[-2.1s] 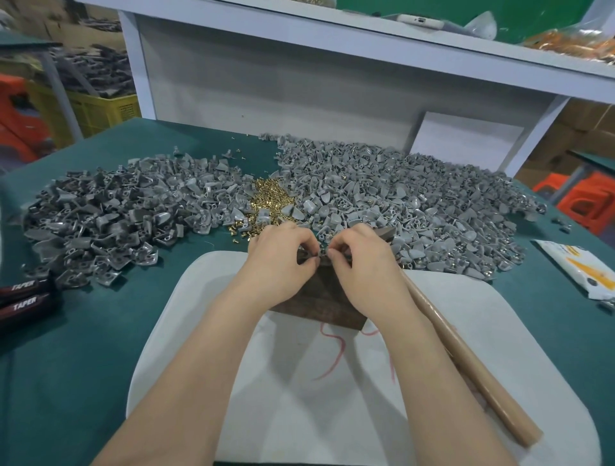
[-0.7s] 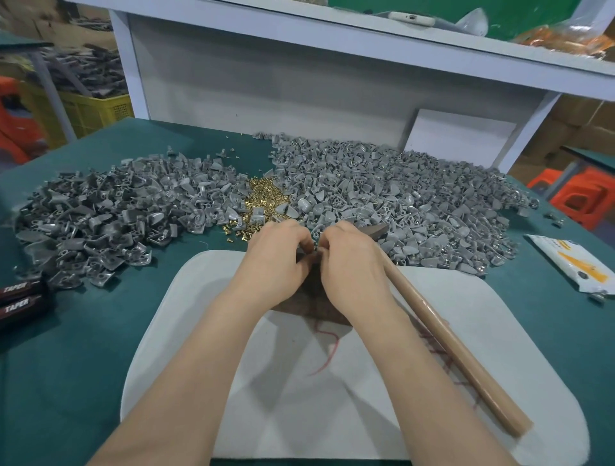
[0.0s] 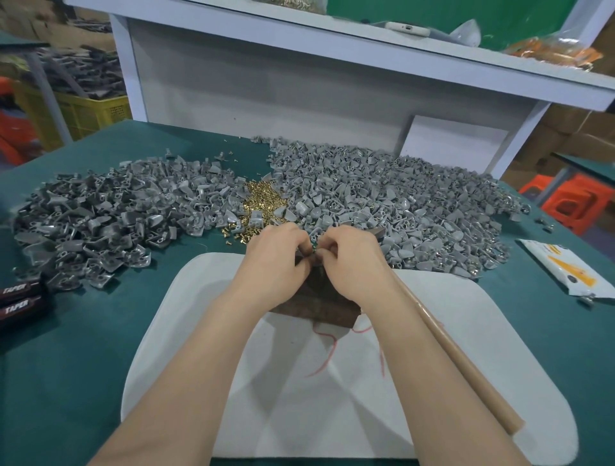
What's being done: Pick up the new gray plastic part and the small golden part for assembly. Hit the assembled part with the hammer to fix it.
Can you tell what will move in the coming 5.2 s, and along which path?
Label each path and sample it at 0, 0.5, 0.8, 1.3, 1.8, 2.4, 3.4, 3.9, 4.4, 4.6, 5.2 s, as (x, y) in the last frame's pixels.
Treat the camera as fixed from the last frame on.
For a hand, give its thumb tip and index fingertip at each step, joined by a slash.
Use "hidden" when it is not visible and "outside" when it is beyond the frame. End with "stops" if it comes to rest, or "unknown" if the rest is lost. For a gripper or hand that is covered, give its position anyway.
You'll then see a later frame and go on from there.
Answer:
wooden-handled hammer: (437, 331) (370, 254) (382, 261) (387, 235) (373, 250) (370, 254) (414, 306) stops
gray plastic part: (315, 255) (318, 258) (315, 256) (311, 253) (310, 253) (310, 254) (370, 192) hidden hidden hidden hidden
gray plastic part: hidden hidden hidden hidden hidden hidden hidden hidden (206, 189) (263, 200) (260, 201)
left hand: (312, 253)/(309, 254) (313, 253)/(309, 256) (312, 252)/(308, 255) (307, 251)/(300, 256) (306, 248)/(301, 254) (304, 248)/(300, 252) (283, 211)/(280, 201) (197, 179)/(195, 160) (207, 190)/(199, 164) (259, 204)/(268, 188) (256, 196)/(263, 200)
right hand: (320, 245)/(317, 245) (370, 235)/(365, 235) (374, 248)/(390, 280) (369, 233)/(359, 198) (354, 243)/(335, 210) (352, 255)/(331, 224) (357, 186)/(358, 173) unknown

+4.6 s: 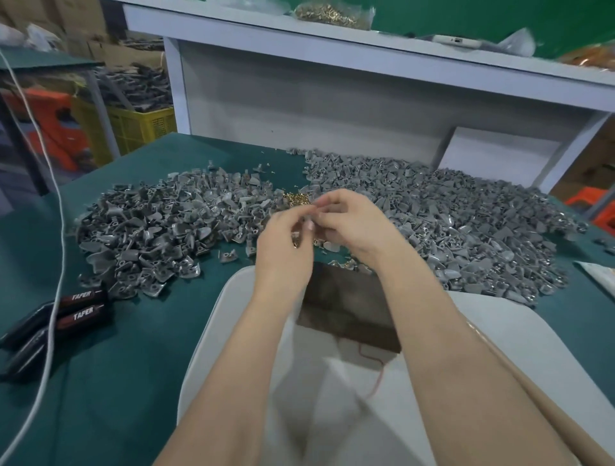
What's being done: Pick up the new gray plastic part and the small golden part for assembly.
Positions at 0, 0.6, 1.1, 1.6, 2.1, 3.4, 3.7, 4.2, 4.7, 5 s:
wooden-handled hammer: (483, 338) (483, 338) (483, 338) (483, 338) (483, 338) (483, 338) (483, 338) (483, 338) (425, 276) (425, 280)
gray plastic part: (309, 216) (308, 217) (319, 220) (374, 276) (370, 258) (363, 278) stops
small golden rivet: hidden hidden (323, 223) (385, 257) (373, 254) hidden hidden hidden hidden hidden
left hand: (306, 220)/(315, 205) (304, 212)/(310, 216) (317, 215)/(319, 222) (378, 273)/(373, 269) (366, 258)/(368, 260) (366, 276)/(361, 278) (365, 276)/(361, 278) (363, 278)/(358, 277) (359, 273)/(355, 279) (357, 273)/(353, 279)
right hand: (312, 217)/(311, 205) (312, 244)/(311, 243) (320, 229)/(322, 237) (386, 260)/(384, 250) (369, 256)/(370, 252) (369, 272)/(366, 275) (371, 272)/(367, 274) (377, 265)/(363, 262) (404, 261)/(397, 261) (419, 286)/(435, 307)

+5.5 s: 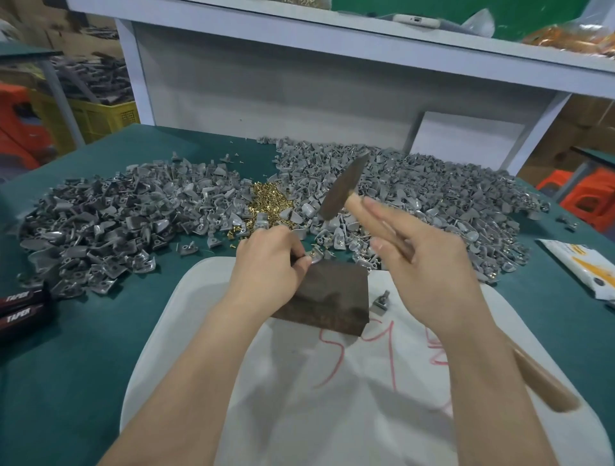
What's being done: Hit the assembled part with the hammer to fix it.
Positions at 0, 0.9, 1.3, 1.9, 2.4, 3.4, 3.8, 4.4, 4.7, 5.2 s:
wooden-handled hammer: (386, 235) (361, 221) (336, 234) (339, 233) (362, 251) (340, 251) (345, 244) (349, 237) (398, 236) (385, 252)
gray plastic part: (312, 257) (318, 259) (322, 259) (325, 259) (296, 252) (295, 251) (300, 250) (308, 252) (299, 238) (305, 234)
left hand: (310, 253)/(303, 258) (313, 255)/(307, 263) (321, 260)/(317, 263) (319, 261)/(315, 262) (285, 246)/(286, 245) (285, 246)/(289, 246) (290, 245)/(290, 239) (296, 242)/(294, 245) (295, 233)/(299, 233) (304, 233)/(310, 231)
right hand: (370, 242)/(358, 198) (363, 245)/(333, 221) (323, 256)/(319, 252) (330, 253)/(325, 255) (353, 255)/(339, 217) (341, 259)/(306, 211) (337, 252)/(306, 208) (339, 252)/(314, 209) (382, 240)/(379, 210) (368, 233)/(370, 224)

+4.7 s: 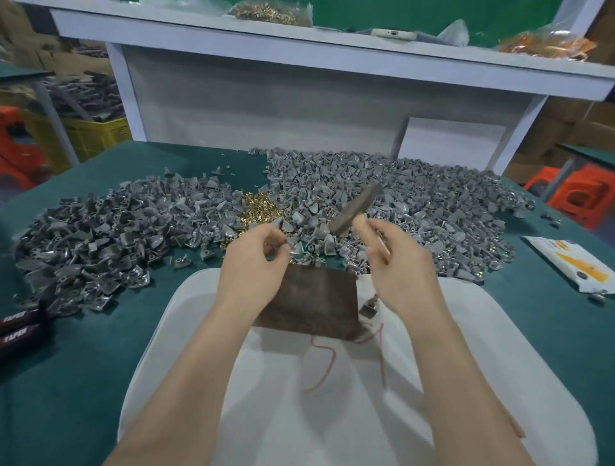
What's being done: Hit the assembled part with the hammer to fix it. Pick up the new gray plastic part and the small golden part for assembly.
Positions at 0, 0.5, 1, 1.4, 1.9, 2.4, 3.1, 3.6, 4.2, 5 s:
wooden-handled hammer: (375, 242) (365, 258) (434, 348) stops
gray plastic part: hidden hidden hidden hidden hidden (203, 207) (238, 211) (315, 245) (319, 247) (321, 248)
small golden rivet: hidden hidden hidden hidden hidden hidden hidden (330, 230) (321, 243) (324, 244)
left hand: (284, 242)/(288, 242) (293, 242)/(299, 239) (286, 243)/(293, 241) (296, 249)/(299, 244) (224, 199)/(217, 178) (193, 212)/(182, 185) (227, 213)/(229, 209) (311, 250)/(311, 250) (316, 253)/(318, 253) (317, 248)/(320, 245)
right hand: (369, 245)/(365, 217) (355, 239)/(357, 230) (296, 238)/(292, 240) (306, 243)/(298, 244) (250, 220)/(246, 203) (211, 211)/(207, 208) (262, 254)/(274, 253) (330, 234)/(327, 232) (322, 249)/(321, 242) (322, 244)/(320, 247)

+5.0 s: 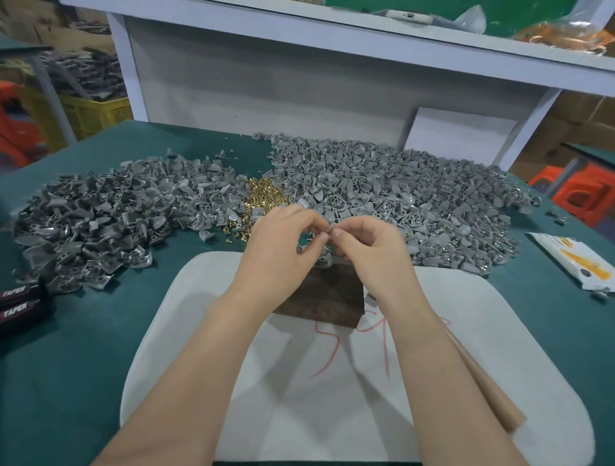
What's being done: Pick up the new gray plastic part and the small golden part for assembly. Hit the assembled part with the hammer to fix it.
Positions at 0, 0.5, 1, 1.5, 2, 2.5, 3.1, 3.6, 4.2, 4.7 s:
wooden-handled hammer: (454, 340) (454, 340) (454, 340) (454, 340) (454, 340) (454, 340) (454, 340) (454, 340) (375, 251) (386, 235)
gray plastic part: (329, 233) (319, 257) (318, 258) (319, 258) (319, 257) (318, 252) (318, 254) (317, 255) (323, 257) (311, 250)
left hand: (324, 234)/(327, 231) (321, 259)/(320, 260) (319, 258)/(317, 260) (320, 259)/(317, 260) (319, 258)/(318, 259) (319, 256)/(314, 258) (319, 253)/(314, 261) (319, 255)/(315, 259) (317, 256)/(315, 262) (307, 247)/(303, 251)
right hand: (330, 230)/(328, 233) (325, 256)/(320, 256) (321, 253)/(319, 256) (322, 254)/(317, 256) (322, 251)/(316, 253) (326, 246)/(321, 248) (323, 247)/(319, 249) (325, 249)/(319, 251) (380, 232)/(371, 242) (373, 237)/(365, 212)

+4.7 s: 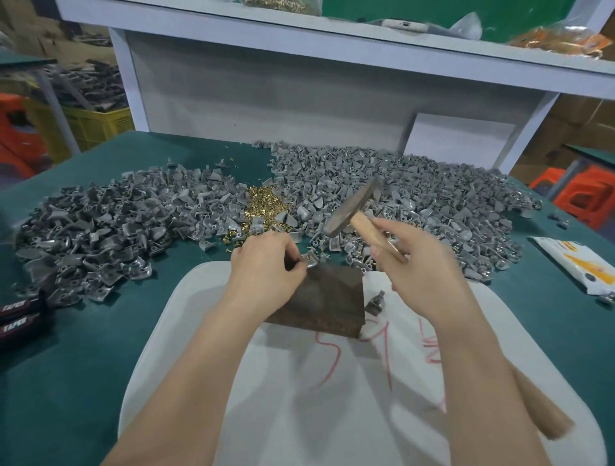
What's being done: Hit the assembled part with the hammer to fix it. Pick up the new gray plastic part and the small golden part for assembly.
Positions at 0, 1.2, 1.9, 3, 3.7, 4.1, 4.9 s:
wooden-handled hammer: (384, 245) (372, 251) (366, 256) (412, 308) stops
gray plastic part: (310, 259) (307, 261) (307, 261) (310, 240) hidden hidden hidden
gray plastic part: hidden hidden hidden hidden hidden (239, 200) (222, 201)
left hand: (306, 256)/(303, 260) (301, 254)/(298, 262) (301, 257)/(300, 259) (302, 235)/(305, 233) (191, 213)/(187, 196) (229, 200)/(239, 196) (220, 203)/(208, 199)
right hand: (372, 246)/(364, 220) (359, 244)/(347, 211) (355, 254)/(340, 224) (317, 229)/(314, 234) (246, 234)/(241, 236) (243, 203)/(242, 199) (249, 240)/(253, 240)

